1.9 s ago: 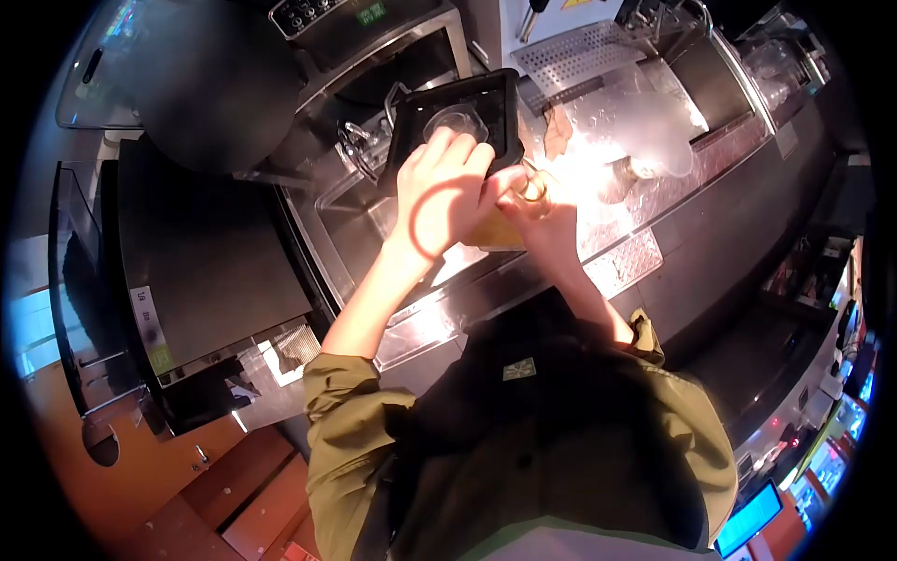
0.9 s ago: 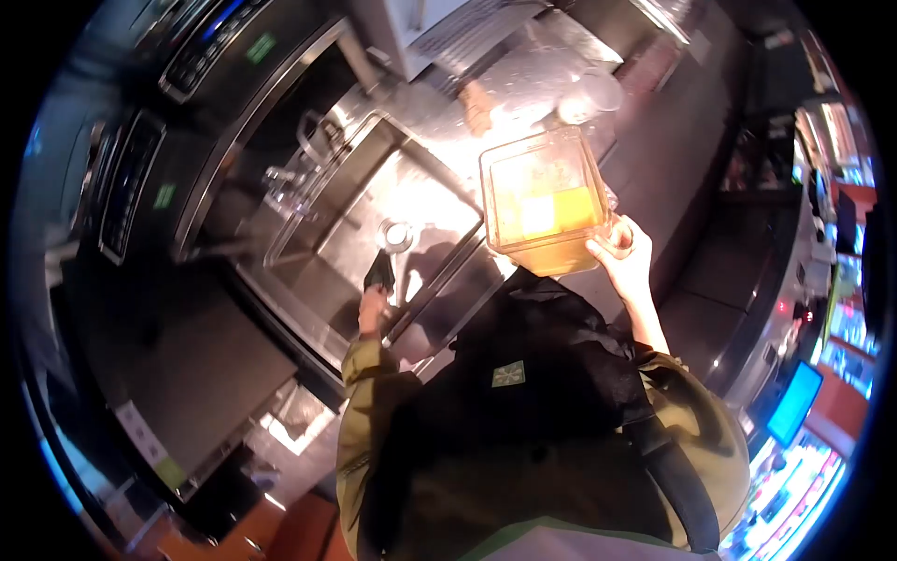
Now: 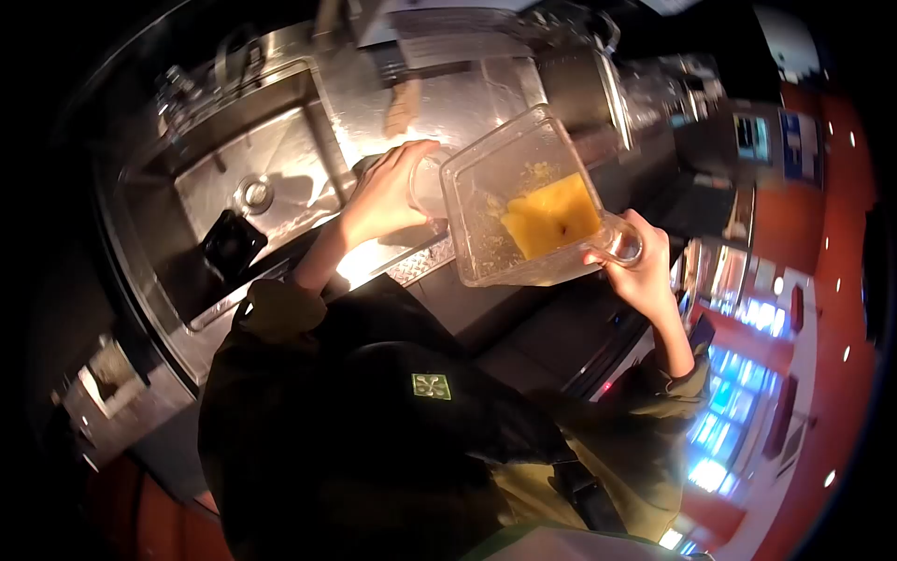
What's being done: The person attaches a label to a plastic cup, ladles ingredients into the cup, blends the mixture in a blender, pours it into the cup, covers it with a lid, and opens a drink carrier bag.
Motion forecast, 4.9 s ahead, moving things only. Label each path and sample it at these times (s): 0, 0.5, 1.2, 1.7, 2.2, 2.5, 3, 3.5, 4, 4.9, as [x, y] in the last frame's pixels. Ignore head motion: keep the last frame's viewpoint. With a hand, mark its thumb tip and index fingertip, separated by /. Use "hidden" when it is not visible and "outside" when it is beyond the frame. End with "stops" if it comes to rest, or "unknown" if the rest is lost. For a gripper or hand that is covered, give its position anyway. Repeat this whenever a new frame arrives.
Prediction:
clear blender pitcher: [530, 203] [381, 158] [377, 165] [376, 166] [372, 167] [358, 166] [355, 169] stops
clear plastic cup: [432, 185] [286, 202] [302, 198] [304, 198] [306, 193] stops
left hand: [433, 214]/[435, 143] [299, 221]/[278, 168] [316, 221]/[302, 172] [320, 217]/[299, 173] [321, 215]/[300, 168] [317, 206]/[295, 162] [314, 201]/[292, 159] [316, 205]/[295, 163] stops
right hand: [585, 249]/[610, 238] [402, 202]/[379, 174] [374, 209]/[355, 191] [361, 212]/[358, 185] [356, 198]/[352, 176] [334, 198]/[343, 162] [322, 197]/[335, 162] [319, 190]/[331, 157] stops

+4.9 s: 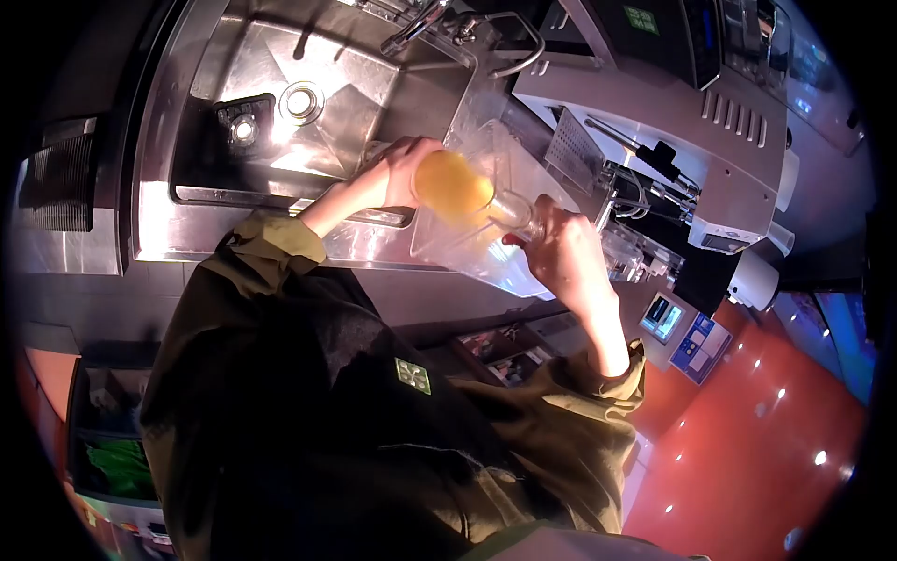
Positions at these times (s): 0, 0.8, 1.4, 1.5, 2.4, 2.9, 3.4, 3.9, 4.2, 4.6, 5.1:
clear blender pitcher: [491, 208] [495, 210] [505, 212] [504, 214] [353, 107] [323, 99] [317, 94] [317, 94] [317, 94] hidden hidden
clear plastic cup: [433, 177] [433, 178] [432, 168] [423, 159] [226, 118] [227, 130] [215, 293] [336, 528] outside outside [364, 551]
left hand: [426, 198]/[441, 148] [425, 197]/[440, 152] [424, 193]/[440, 144] [419, 188]/[429, 133] [244, 150]/[185, 77] [240, 172]/[188, 93] [247, 289]/[161, 258] [337, 482]/[301, 522] [375, 546]/outside outside [357, 538]/[366, 543]
right hand: [516, 233]/[543, 218] [513, 229]/[538, 218] [524, 245]/[555, 228] [537, 255]/[570, 241] [411, 148]/[399, 144] [353, 136]/[345, 129] [432, 7]/outside [322, 238]/[312, 216] [275, 372]/[266, 380] [288, 489]/[285, 493] [323, 526]/[315, 530]

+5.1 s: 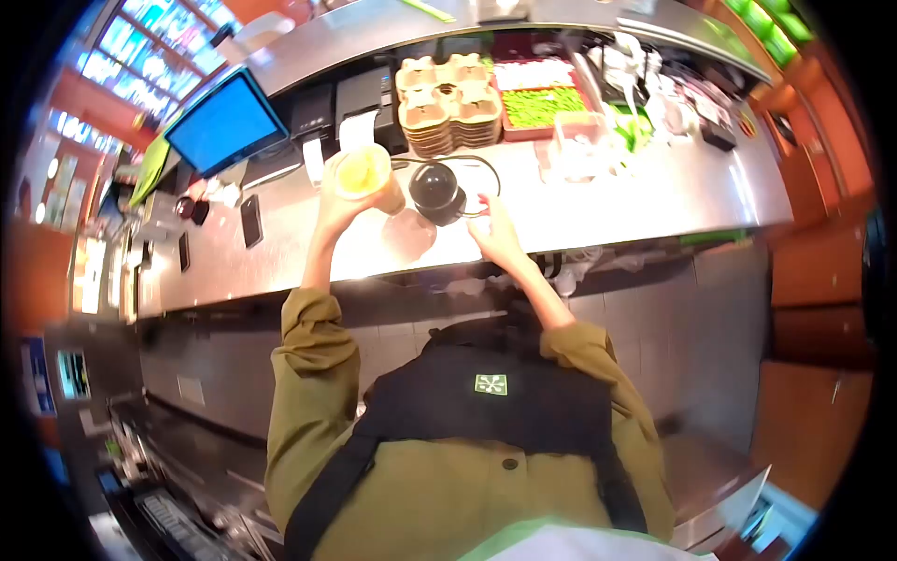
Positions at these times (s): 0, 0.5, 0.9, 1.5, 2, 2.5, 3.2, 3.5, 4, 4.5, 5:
clear plastic cup: [369, 180] [367, 175] [364, 191] [363, 205] stops
black barcode scanner: [436, 189] [425, 186] [418, 184] [421, 177] stops
round white sealing paper: hidden hidden hidden hidden hidden [638, 58] [608, 102] [589, 100] [415, 114] [340, 184] [324, 186]
white cup lid: hidden hidden hidden outside outside outside outside outside [280, 225] [243, 264] [267, 221]
left hand: [382, 194]/[352, 153] [378, 189]/[350, 156] [375, 204]/[349, 175] [290, 188]/[275, 178] unknown
right hand: [468, 225]/[485, 195] [436, 191]/[407, 161] [424, 191]/[405, 154] [626, 82]/[619, 76] [613, 73]/[615, 72] [630, 59]/[633, 54] [629, 102]/[631, 97] [618, 97]/[621, 97] [421, 136]/[424, 134] [345, 210]/[337, 201] [337, 210]/[315, 184]

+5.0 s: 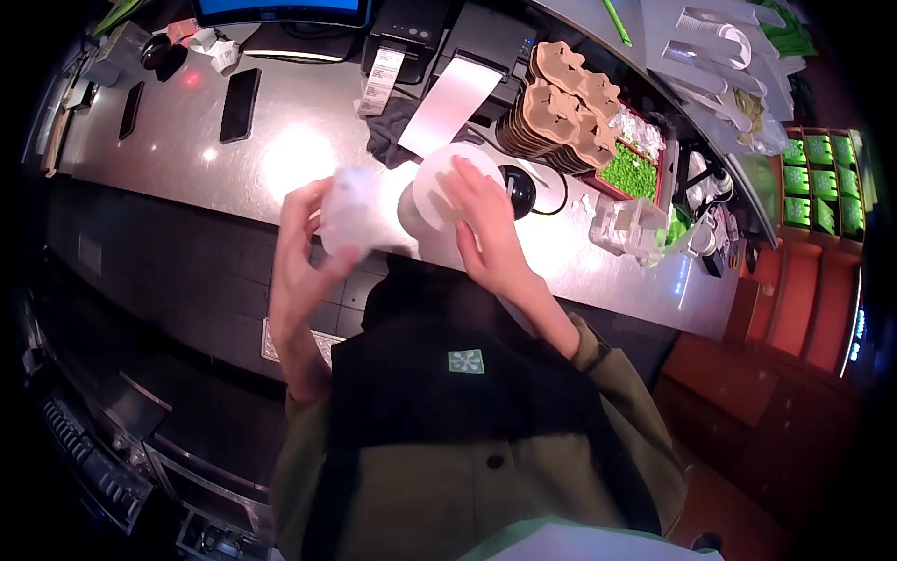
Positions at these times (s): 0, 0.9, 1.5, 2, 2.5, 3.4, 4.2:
black barcode scanner: [516, 192] [516, 192] [516, 192] [516, 192] [516, 192] [498, 196] [530, 195]
round white sealing paper: [457, 188] [438, 209] [438, 201] hidden hidden hidden hidden
white cup lid: [356, 210] [447, 194] [445, 190] [444, 189] [448, 191] stops
printed paper receipt: [450, 107] [450, 107] [450, 107] [450, 107] [450, 107] [450, 107] [506, 102]
left hand: [358, 255]/[335, 182] [414, 199]/[417, 198] [415, 197]/[417, 197] [437, 211]/[424, 175] [424, 196]/[426, 173] [435, 92]/[436, 86] [592, 76]/[590, 68]
right hand: [458, 231]/[450, 182] [447, 223]/[453, 155] [446, 216]/[452, 149] [445, 219]/[450, 153] [445, 221]/[451, 153] [498, 208]/[532, 164] [549, 231]/[605, 208]

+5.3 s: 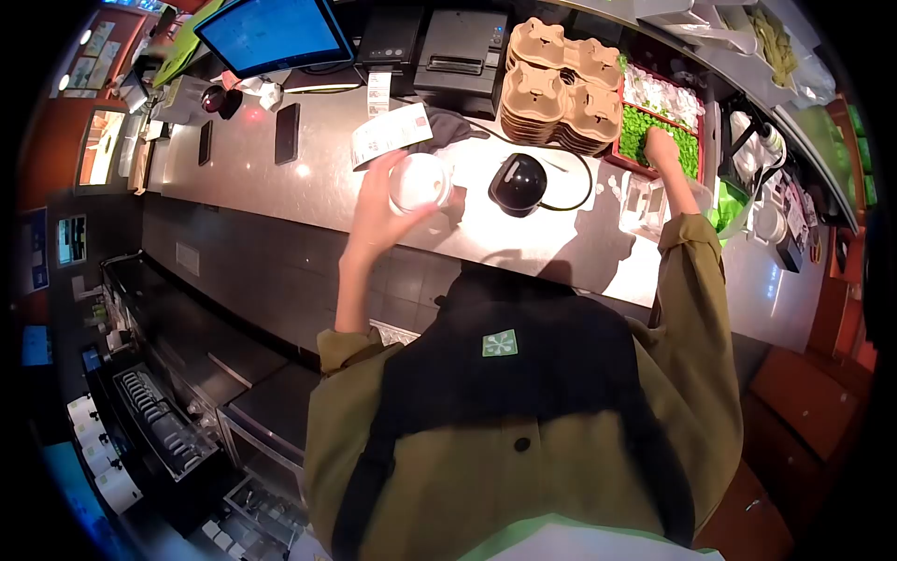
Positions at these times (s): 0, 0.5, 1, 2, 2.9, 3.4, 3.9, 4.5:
clear plastic cup: [428, 194] [439, 190] [438, 195] [447, 195] [439, 193] [438, 193] stops
white cup lid: [419, 184] [428, 181] [418, 188] [418, 191] [439, 189] [429, 191] [410, 195] [423, 188]
small green lid stopper: hidden hidden [488, 178] [425, 195] [436, 195] [424, 198] [413, 206] [421, 197]
left hand: [423, 195]/[400, 153] [446, 203]/[429, 152] [426, 204]/[421, 155] [421, 209]/[416, 164] [434, 213]/[452, 174] [442, 212]/[460, 175] [439, 204]/[454, 197] [440, 203]/[459, 165]
right hand: [652, 144]/[651, 141] [659, 144]/[658, 142] [498, 169]/[493, 161] [434, 189]/[421, 188] [415, 212]/[439, 168] [417, 213]/[445, 171] [418, 214]/[428, 182] [440, 232]/[463, 200]

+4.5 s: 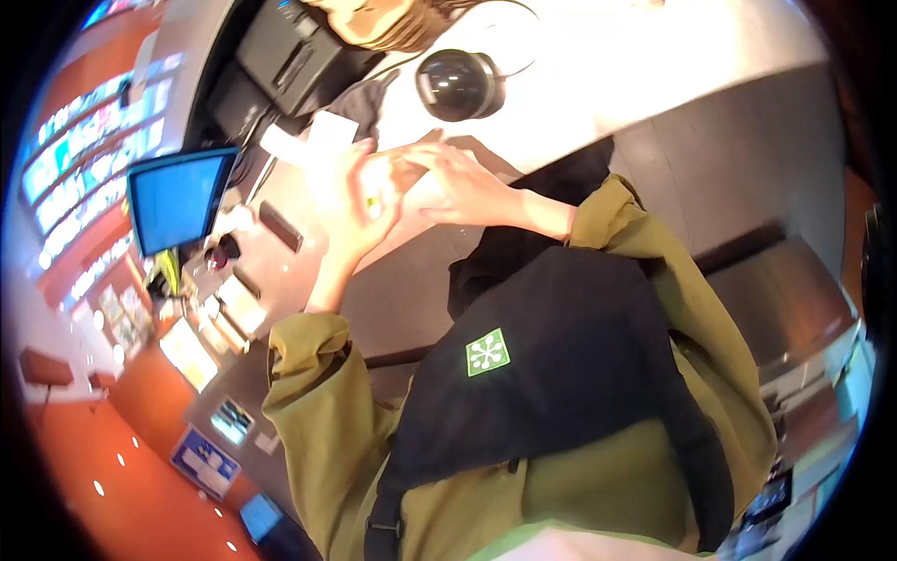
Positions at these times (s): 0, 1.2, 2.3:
green drink carrier bag: hidden [560, 106] [734, 363]
left hand: [393, 189]/[363, 146] [571, 122]/[556, 118] [673, 383]/[726, 389]
right hand: [429, 207]/[414, 161] [668, 289]/[667, 285] [796, 323]/[775, 304]

